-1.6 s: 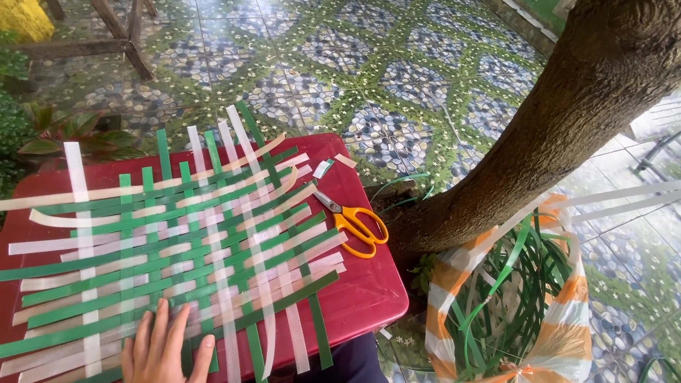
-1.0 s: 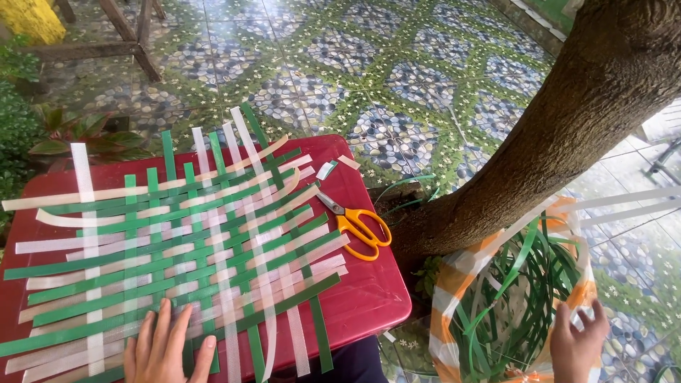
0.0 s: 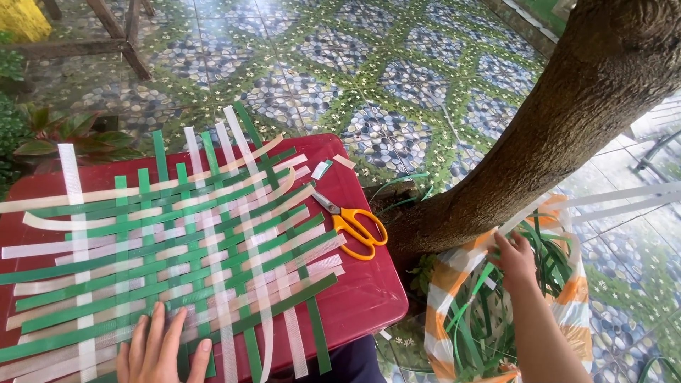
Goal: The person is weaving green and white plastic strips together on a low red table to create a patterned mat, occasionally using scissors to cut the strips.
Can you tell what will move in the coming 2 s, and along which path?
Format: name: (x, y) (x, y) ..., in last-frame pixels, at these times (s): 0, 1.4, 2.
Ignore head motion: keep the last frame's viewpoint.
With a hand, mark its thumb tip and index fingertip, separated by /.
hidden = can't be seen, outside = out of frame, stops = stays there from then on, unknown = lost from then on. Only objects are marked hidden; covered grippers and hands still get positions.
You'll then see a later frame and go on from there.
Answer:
long white plastic strap: (537, 206) (479, 246) (486, 254)
left hand: (205, 338)/(186, 311) (265, 359)/(243, 299) (346, 347)/(308, 289)
right hand: (498, 233)/(505, 235) (411, 285)/(393, 283) (467, 257)/(444, 258)

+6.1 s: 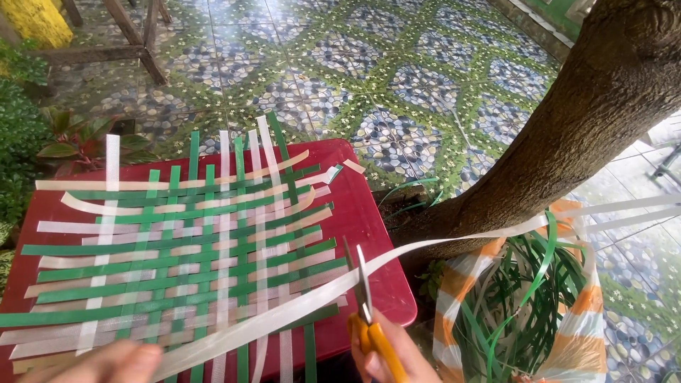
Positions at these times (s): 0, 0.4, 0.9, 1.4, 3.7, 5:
orange-handled scissors: (368, 324) (357, 343) (350, 336) (372, 321) (344, 223) (344, 223)
long white plastic strap: (399, 251) (419, 264) (423, 254) (487, 235) (564, 275) (525, 243)
short white plastic strip: hidden hidden hidden (170, 368) (79, 345) (352, 234)
left hand: (166, 378)/(166, 343) (329, 298)/(321, 316) (328, 293)/(315, 317) (336, 293)/(327, 316) (6, 337)/(31, 317) (281, 354)/(274, 375)
right hand: (367, 356)/(353, 353) (349, 373)/(345, 374) (333, 363)/(337, 371) (345, 341)/(348, 354) (466, 295)/(464, 294) (362, 283)/(353, 296)

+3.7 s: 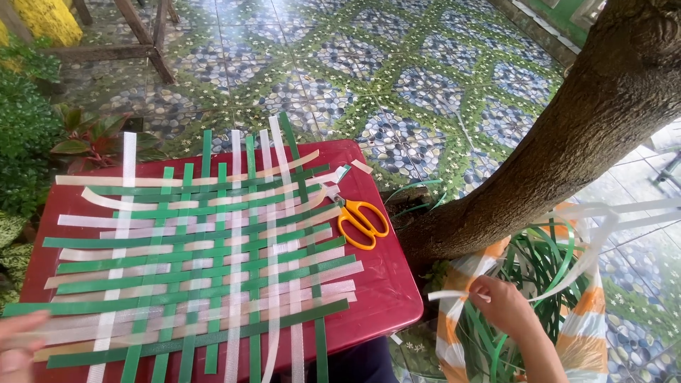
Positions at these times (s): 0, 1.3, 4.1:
long white plastic strap: (569, 274) (531, 241) (531, 241)
short white plastic strip: (96, 332) (362, 230) (263, 312)
left hand: (28, 322)/(50, 304) (289, 347)/(281, 367) (56, 362)/(46, 332)
right hand: (471, 293)/(469, 292) (376, 274)/(367, 286) (388, 275)/(412, 283)

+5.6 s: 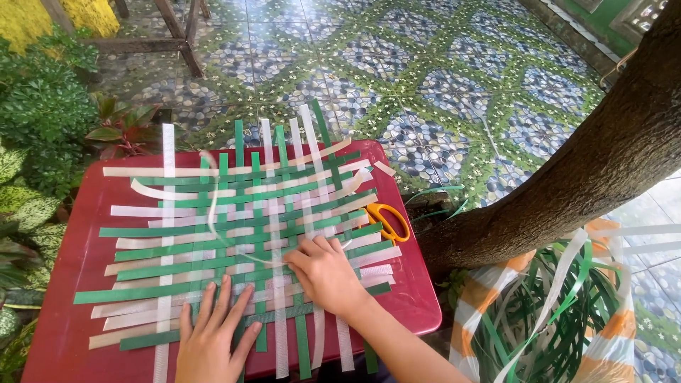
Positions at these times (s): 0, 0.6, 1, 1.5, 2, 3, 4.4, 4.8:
green and white woven mat: (239, 243) (239, 243) (236, 245) (205, 247) (195, 258) (180, 275) (183, 286) (183, 288)
short white plastic strip: (229, 245) (241, 252) (274, 211) (462, 167) (370, 213) (402, 184) (314, 213) (316, 224)
left hand: (259, 325)/(251, 286) (254, 323)/(238, 286) (253, 322)/(233, 285) (230, 315)/(208, 289) unknown
right hand: (292, 263)/(288, 261) (295, 274)/(293, 269) (326, 261)/(319, 259) (377, 267)/(386, 260) (402, 274)/(399, 238) (391, 283)/(376, 272) (313, 212)/(312, 236) (315, 219)/(311, 229)

